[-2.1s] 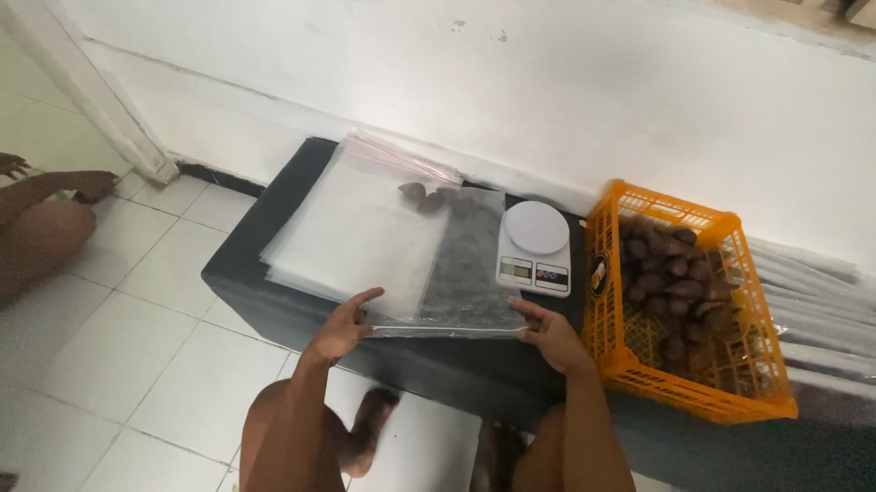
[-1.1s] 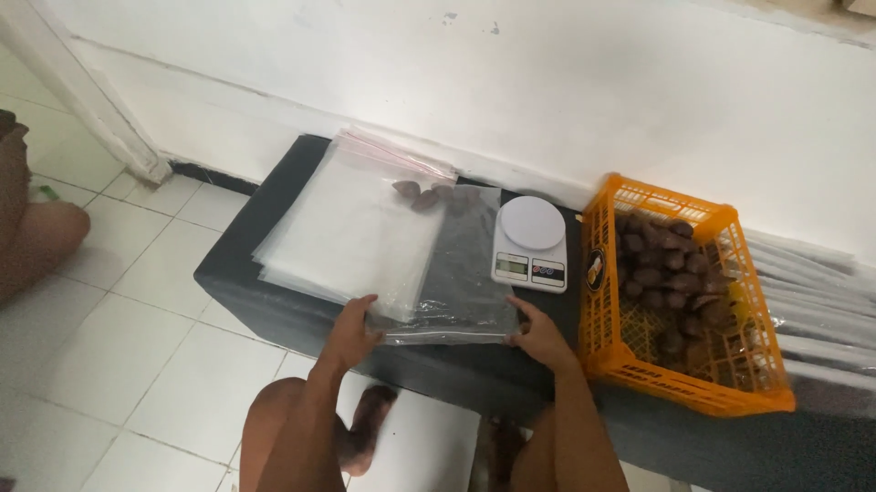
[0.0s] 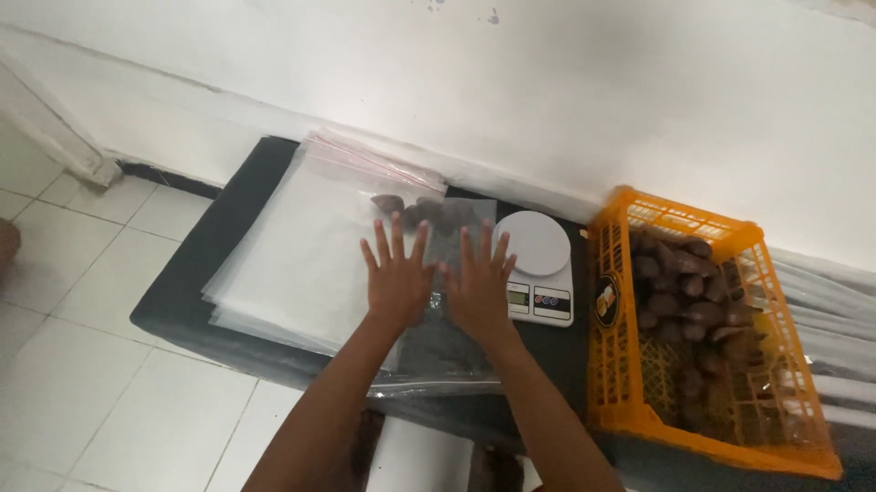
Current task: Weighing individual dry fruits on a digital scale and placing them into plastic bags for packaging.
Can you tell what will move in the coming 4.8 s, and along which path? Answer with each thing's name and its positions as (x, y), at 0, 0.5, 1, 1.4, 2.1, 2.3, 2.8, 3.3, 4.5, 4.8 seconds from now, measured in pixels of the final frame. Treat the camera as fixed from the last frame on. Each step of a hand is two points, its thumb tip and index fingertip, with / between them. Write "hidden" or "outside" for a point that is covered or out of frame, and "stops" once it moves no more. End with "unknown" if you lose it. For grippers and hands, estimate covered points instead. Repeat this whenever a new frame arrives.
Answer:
left hand: (438, 265)/(425, 226) (428, 258)/(430, 233) (424, 263)/(415, 237) (426, 259)/(414, 238) (416, 314)/(392, 280) (422, 328)/(396, 292) (426, 396)/(412, 342) (367, 385)/(375, 361) (396, 381)/(406, 365) (384, 384)/(395, 366)
right hand: (441, 266)/(463, 231) (426, 257)/(441, 227) (425, 254)/(448, 226) (422, 256)/(446, 236) (418, 308)/(439, 281) (428, 322)/(450, 291) (464, 397)/(485, 355) (485, 400)/(482, 375) (471, 378)/(456, 371) (467, 390)/(451, 372)

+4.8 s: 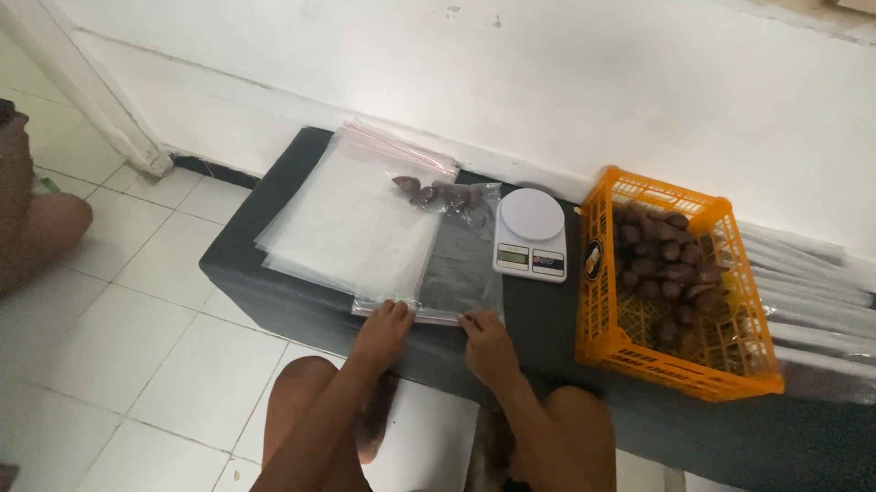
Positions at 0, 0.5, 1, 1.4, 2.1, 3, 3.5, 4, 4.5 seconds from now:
left hand: (401, 332)/(411, 318) (372, 322)/(376, 308) (367, 301)/(363, 300) (396, 307)/(404, 297) (387, 310)/(383, 297) (372, 296)/(378, 289) (387, 288)/(390, 273) (403, 304)/(410, 290) (395, 285)/(400, 272)
right hand: (473, 334)/(460, 319) (480, 327)/(471, 318) (488, 304)/(487, 304) (485, 304)/(474, 301) (479, 321)/(466, 307) (483, 295)/(483, 300) (476, 297)/(485, 298) (475, 301)/(469, 299) (478, 288)/(474, 290)

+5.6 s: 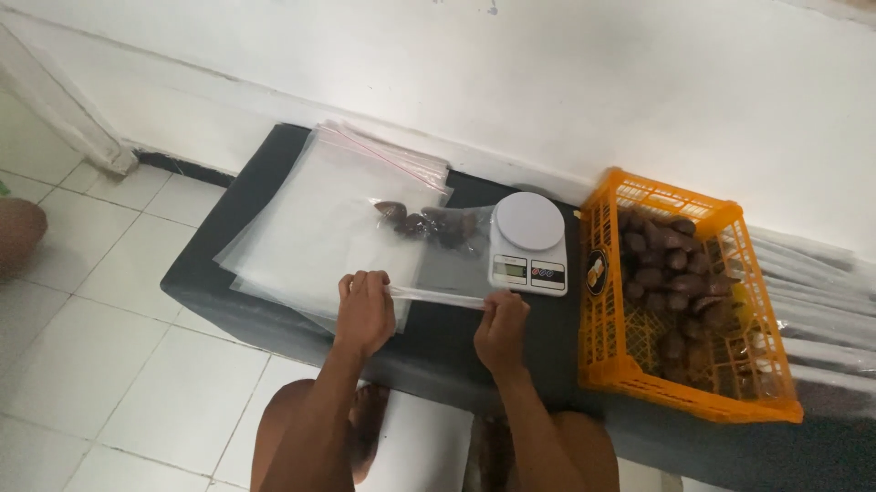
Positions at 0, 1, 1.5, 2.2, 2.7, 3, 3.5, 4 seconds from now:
clear zip bag with brown fruits: (430, 253) (423, 268) (424, 266) (424, 262) (422, 269) stops
left hand: (382, 294)/(387, 285) (376, 324)/(373, 310) (358, 305)/(362, 292) (340, 299)/(343, 280) (345, 290)/(340, 291) (340, 298)/(339, 287) (339, 301)/(343, 288) (346, 285)/(351, 277)
right hand: (492, 306)/(485, 303) (483, 325)/(473, 324) (481, 315)/(481, 315) (491, 314)/(487, 303) (493, 306)/(495, 305) (490, 319)/(489, 300) (496, 303)/(492, 301) (506, 303)/(499, 306)

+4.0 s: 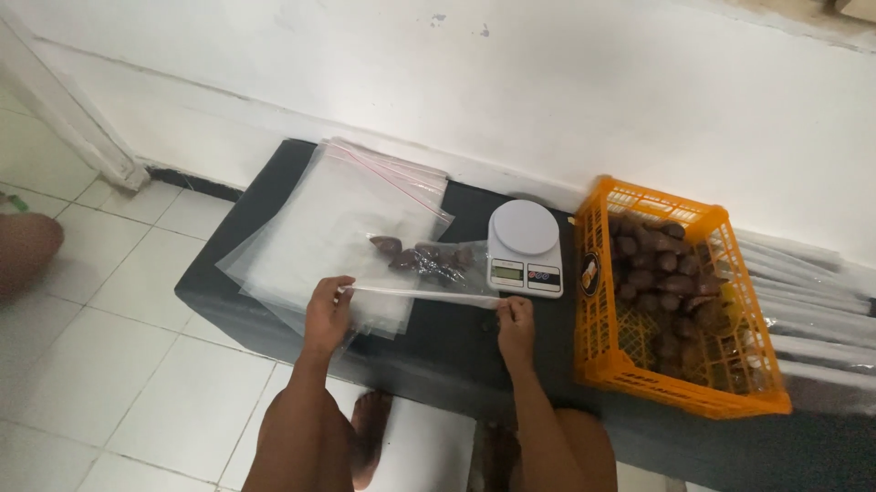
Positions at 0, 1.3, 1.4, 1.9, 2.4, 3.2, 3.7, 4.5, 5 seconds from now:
clear zip bag with brown fruits: (424, 272) (423, 278) (423, 280) (423, 284) (421, 285) (428, 279) (463, 304) (798, 443) outside
left hand: (350, 288)/(354, 280) (345, 288)/(346, 289) (347, 288)/(346, 289) (355, 302)/(352, 290) (378, 305)/(383, 295) (378, 290)/(380, 286) (398, 311)/(398, 297) (592, 395)/(612, 398) (815, 443)/(824, 445)
right hand: (504, 304)/(497, 308) (497, 305)/(497, 297) (496, 303)/(502, 297) (489, 307)/(491, 304) (481, 311)/(475, 307) (483, 302)/(484, 299) (512, 294)/(510, 290) (766, 454)/(754, 438) outside

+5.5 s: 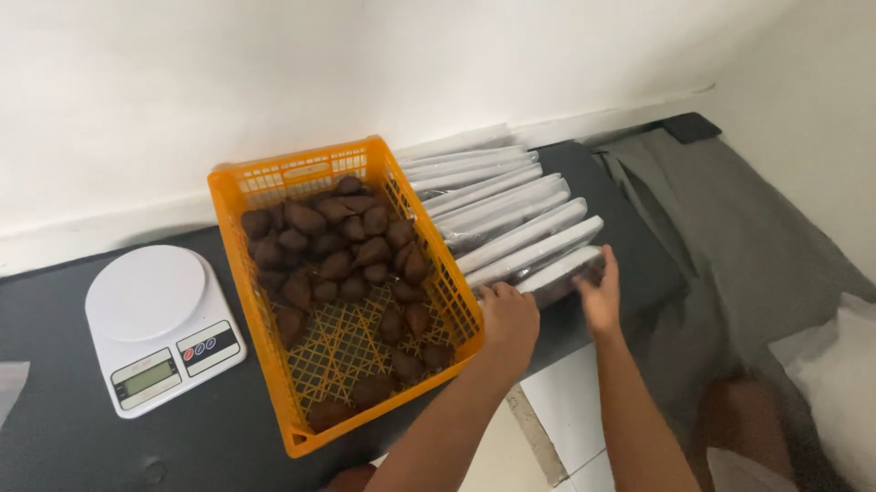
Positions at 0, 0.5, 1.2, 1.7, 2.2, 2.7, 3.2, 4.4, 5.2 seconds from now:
clear zip bag with brown fruits: (553, 279) (550, 272) (554, 264) (533, 295) stops
empty clear zip bag: (10, 387) (10, 387) (10, 387) outside outside outside outside stops
left hand: (520, 316)/(512, 308) (526, 317)/(518, 298) (568, 331)/(567, 263) outside outside (14, 468)/outside (104, 430)/(85, 398) (170, 411)/(168, 390) (117, 381)/(102, 358)
right hand: (574, 276)/(604, 245) (511, 322)/(572, 259) (536, 312)/(566, 263) (466, 310)/(528, 225) (217, 397)/(283, 280) (214, 373)/(246, 308) (322, 300)/(330, 280) (314, 316)/(317, 290) (90, 372)/(137, 340)

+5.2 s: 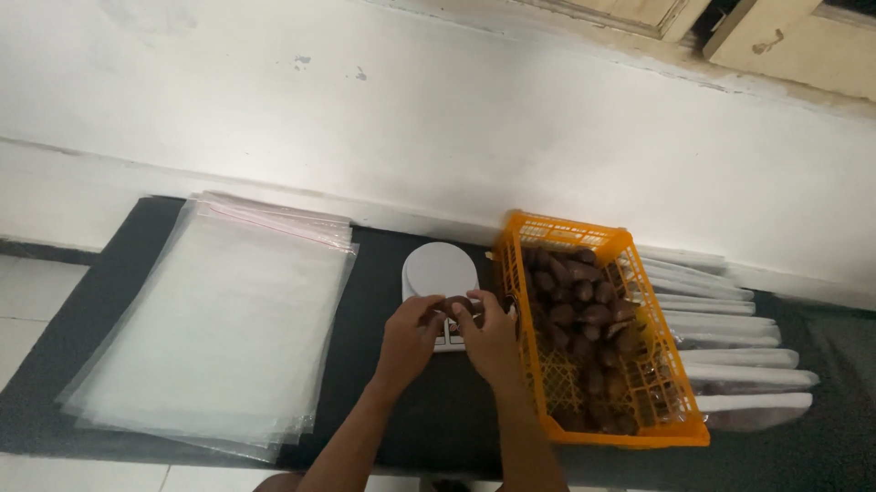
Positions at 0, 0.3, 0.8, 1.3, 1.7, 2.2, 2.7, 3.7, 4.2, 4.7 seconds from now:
brown teardrop-shaped fruit: (457, 306) (446, 293) (432, 279) (427, 279) (429, 278) (431, 278) (432, 277) (432, 266) (425, 259) (423, 253)
left hand: (443, 316)/(441, 297) (433, 298)/(432, 299) (417, 291)/(417, 290) (415, 293)/(415, 286) (418, 294)/(416, 285) (422, 298)/(423, 287) (423, 312)/(433, 290) (428, 303)/(437, 278) (440, 307)/(432, 268) (447, 307)/(431, 275)
right hand: (456, 305)/(467, 297) (468, 290)/(477, 287) (484, 298)/(491, 293) (535, 302)/(536, 301) (575, 302)/(556, 325) (564, 309)/(557, 308) (562, 303)/(550, 322) (595, 324)/(587, 339) (588, 329)/(583, 344) (545, 352)/(549, 335)

